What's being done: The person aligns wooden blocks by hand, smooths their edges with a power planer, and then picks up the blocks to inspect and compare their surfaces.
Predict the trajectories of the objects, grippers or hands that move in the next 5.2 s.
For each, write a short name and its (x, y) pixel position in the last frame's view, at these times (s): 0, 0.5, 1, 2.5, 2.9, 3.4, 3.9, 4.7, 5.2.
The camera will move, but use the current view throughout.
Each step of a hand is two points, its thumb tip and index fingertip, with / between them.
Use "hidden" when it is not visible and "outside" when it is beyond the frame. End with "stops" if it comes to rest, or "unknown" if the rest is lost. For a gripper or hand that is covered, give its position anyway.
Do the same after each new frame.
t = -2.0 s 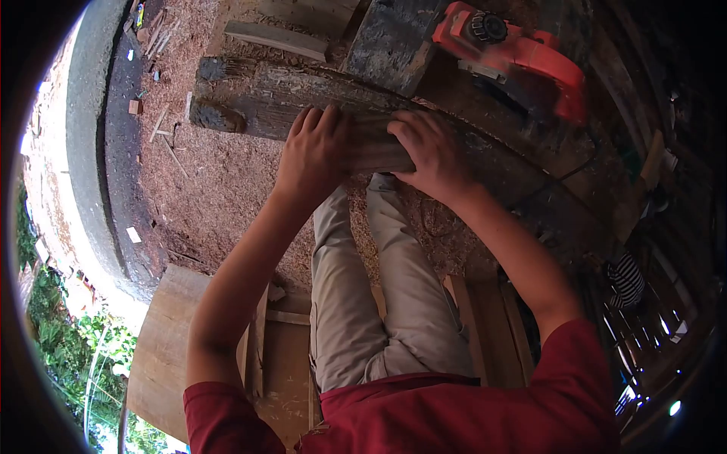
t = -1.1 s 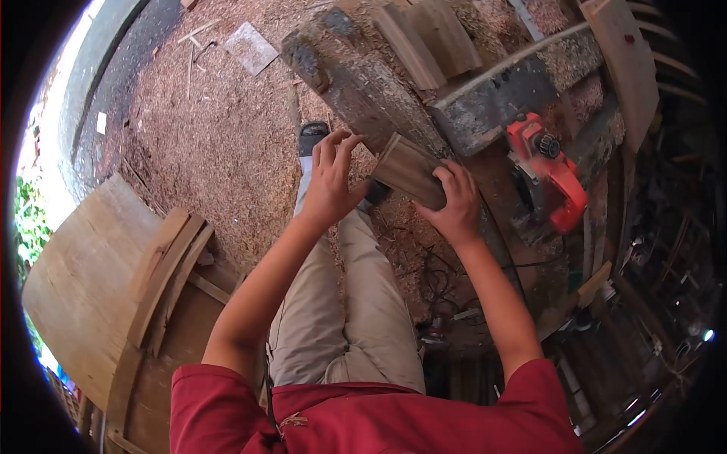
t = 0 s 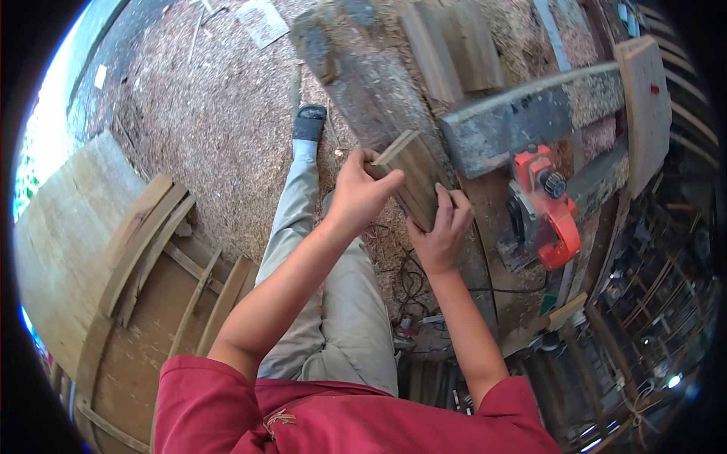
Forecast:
short brown wooden block: (418, 178) (439, 178) (446, 177) (369, 166) (368, 146) (398, 139) (405, 138) (404, 141) (390, 162)
wooden block with dark grain: (406, 184) (418, 182) (424, 181) (350, 180) (348, 158) hidden hidden hidden (359, 172)
left hand: (401, 171)/(384, 162) (432, 154)/(405, 151) (422, 150)/(403, 142) (353, 132)/(359, 93) (350, 219)/(368, 103) (374, 201)/(381, 127) (377, 188)/(378, 119) (377, 193)/(379, 123) (358, 131)/(363, 117)
right hand: (414, 217)/(441, 184) (435, 214)/(459, 189) (443, 210)/(465, 186) (390, 199)/(356, 174) (388, 182)/(360, 165) (413, 166)/(427, 137) (399, 195)/(424, 139) (431, 172)/(426, 138) (408, 206)/(396, 170)

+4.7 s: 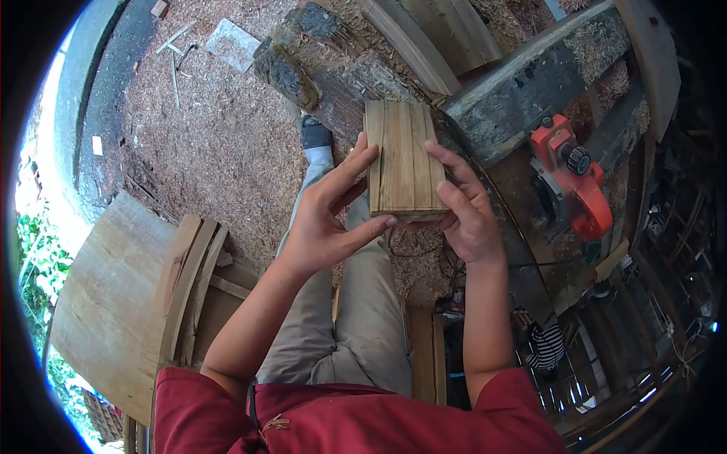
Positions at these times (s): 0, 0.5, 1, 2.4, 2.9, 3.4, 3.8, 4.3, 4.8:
short brown wooden block: (406, 158) (406, 180) (377, 210) (384, 195) (443, 178) (457, 179) (456, 190) stops
wooden block with dark grain: hidden (372, 188) (359, 214) (372, 197) (397, 174) (372, 123) (367, 120) hidden hidden
wooden block with striped grain: (411, 45) (411, 45) (411, 45) (411, 45) (411, 45) (411, 45) (404, 36) (394, 127) (388, 123)
left hand: (390, 221)/(373, 147) (355, 160)/(359, 134) (372, 175)/(359, 138) (408, 176)/(355, 132) (380, 148)/(371, 135) (333, 116)/(318, 93) (303, 131)/(295, 118) (328, 157)/(328, 140) (356, 120)/(395, 64)
right hand: (441, 186)/(430, 144) (426, 220)/(408, 179) (391, 229)/(390, 200) (387, 251)/(405, 211) (467, 204)/(470, 194) (488, 185)/(502, 163) (428, 70)/(434, 34) (429, 148)/(432, 116) (393, 162)/(406, 112)

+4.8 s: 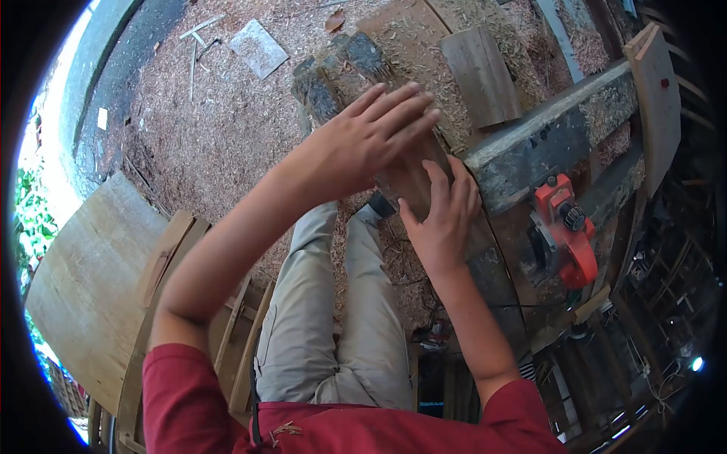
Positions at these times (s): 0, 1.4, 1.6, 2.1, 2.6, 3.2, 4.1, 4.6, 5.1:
left hand: (386, 159)/(434, 115) (374, 164)/(382, 90) (379, 143)/(366, 104) (382, 146)/(363, 109) (372, 167)/(374, 106) (378, 151)/(429, 117) (378, 152)/(416, 122) (383, 148)/(419, 120) (360, 158)/(415, 121)
right hand: (410, 202)/(433, 160) (427, 220)/(480, 192) (431, 219)/(450, 202) (432, 198)/(446, 183) (424, 195)/(447, 187) (405, 203)/(440, 168) (405, 209)/(434, 169) (408, 204)/(439, 165) (405, 202)/(432, 168)

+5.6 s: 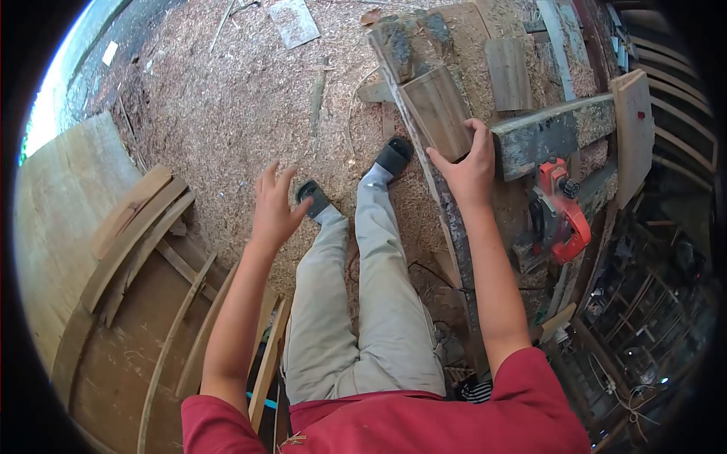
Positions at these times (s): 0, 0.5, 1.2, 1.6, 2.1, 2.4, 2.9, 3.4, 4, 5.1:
short brown wooden block: (476, 197) (476, 197) (476, 197) (476, 197) (476, 197) (476, 197) (476, 197) (476, 197) hidden (459, 201)
wooden block with dark grain: (429, 118) (429, 118) (429, 118) (429, 118) (429, 118) (436, 112) (499, 72) (519, 59) (485, 54) (469, 199)
wooden block with striped grain: (440, 112) (438, 115) (441, 113) (455, 104) (484, 77) (484, 77) hidden hidden (503, 54) (487, 200)
plain grey-brown wooden block: (509, 74) (509, 74) (509, 74) (509, 74) (509, 74) (509, 74) hidden hidden (500, 61) (485, 193)
left hand: (307, 202)/(293, 167) (331, 197)/(320, 177) (404, 107)/(405, 106) (398, 122)/(398, 119) (397, 134)/(396, 130) (365, 136)/(365, 135) (417, 68)/(412, 61) (482, 42)/(463, 6) (466, 41)/(450, 24) (470, 49)/(440, 21)
right hand: (434, 151)/(467, 123) (444, 157)/(460, 134) (443, 156)/(462, 130) (463, 149)/(485, 129) (479, 122)/(495, 104) (441, 151)/(455, 121) (484, 110)/(512, 80) (509, 80)/(547, 58) (498, 71)/(527, 64) (480, 220)/(503, 198)

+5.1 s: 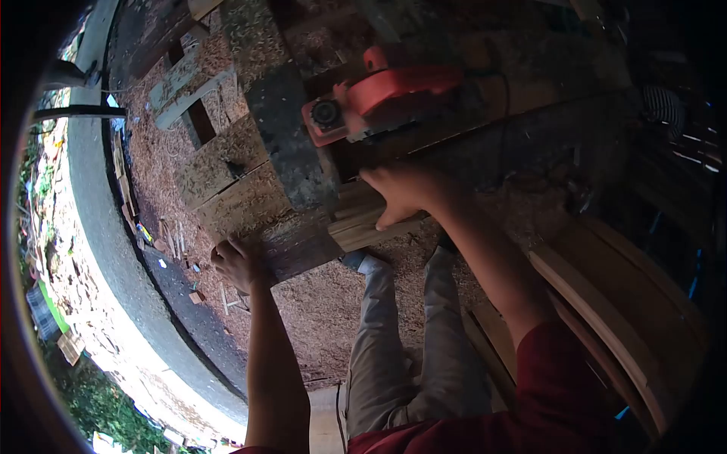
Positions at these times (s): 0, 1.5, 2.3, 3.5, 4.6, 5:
short brown wooden block: (369, 233) (497, 270) (538, 273) (550, 129) (559, 127) (560, 134)
wooden block with dark grain: (369, 219) hidden hidden (556, 130) (564, 130) (564, 133)
wooden block with striped grain: (367, 205) hidden hidden (559, 132) (566, 129) (565, 132)
plain grey-brown wooden block: (366, 192) (498, 268) (537, 273) hidden (561, 130) (561, 134)
left hand: (232, 233)/(222, 244) (487, 255)/(487, 254) (550, 258)/(541, 248) (556, 114)/(536, 107) (565, 140)/(547, 121) (575, 155)/(551, 128)
right hand: (384, 224)/(366, 176) (522, 288)/(529, 252) (559, 280)/(549, 261) (563, 149)/(559, 126) (577, 124)/(563, 117) (577, 132)/(562, 124)

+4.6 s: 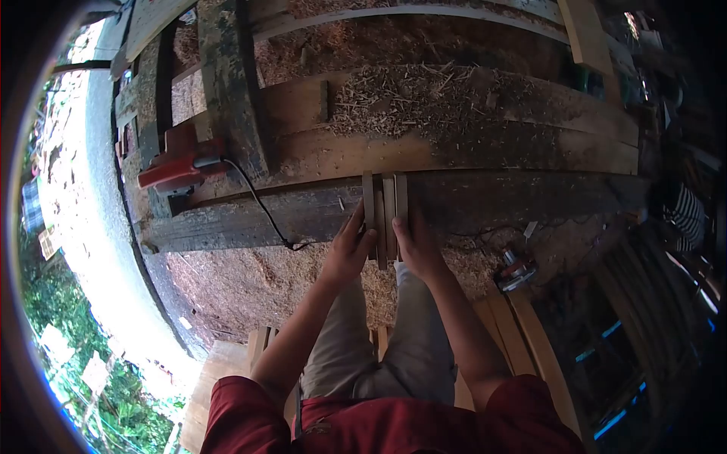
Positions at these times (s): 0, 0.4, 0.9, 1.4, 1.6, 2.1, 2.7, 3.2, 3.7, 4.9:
short brown wooden block: (369, 213) (370, 222) (368, 220) (368, 220) (370, 218) (368, 220) (365, 218) (369, 217) (369, 213) (356, 379)
wooden block with dark grain: (379, 218) (380, 221) (379, 226) (380, 222) (381, 219) (382, 219) (375, 218) (382, 221) (380, 216) (367, 377)
wooden block with striped grain: (390, 217) (391, 220) (388, 222) (391, 221) (393, 220) (392, 220) (412, 212) (392, 222) (389, 216) (377, 379)
plain grey-brown wooden block: (401, 212) (401, 220) (398, 225) (399, 223) (401, 222) (403, 220) (424, 211) (403, 224) (400, 218) (389, 379)
left hand: (372, 231)/(362, 200) (384, 254)/(358, 211) (384, 263)/(358, 208) (385, 261)/(361, 218) (387, 259)/(362, 217) (353, 254)/(362, 228) (377, 254)/(362, 228) (354, 251)/(363, 233) (324, 249)/(357, 226) (343, 364)/(374, 345)
right hand: (393, 218)/(399, 198) (402, 226)/(403, 206) (386, 194)/(386, 168) (396, 185)/(391, 167) (395, 186)/(392, 164) (399, 221)/(412, 204) (409, 235)/(426, 207) (405, 240)/(415, 216) (383, 254)/(413, 212) (373, 405)/(408, 369)

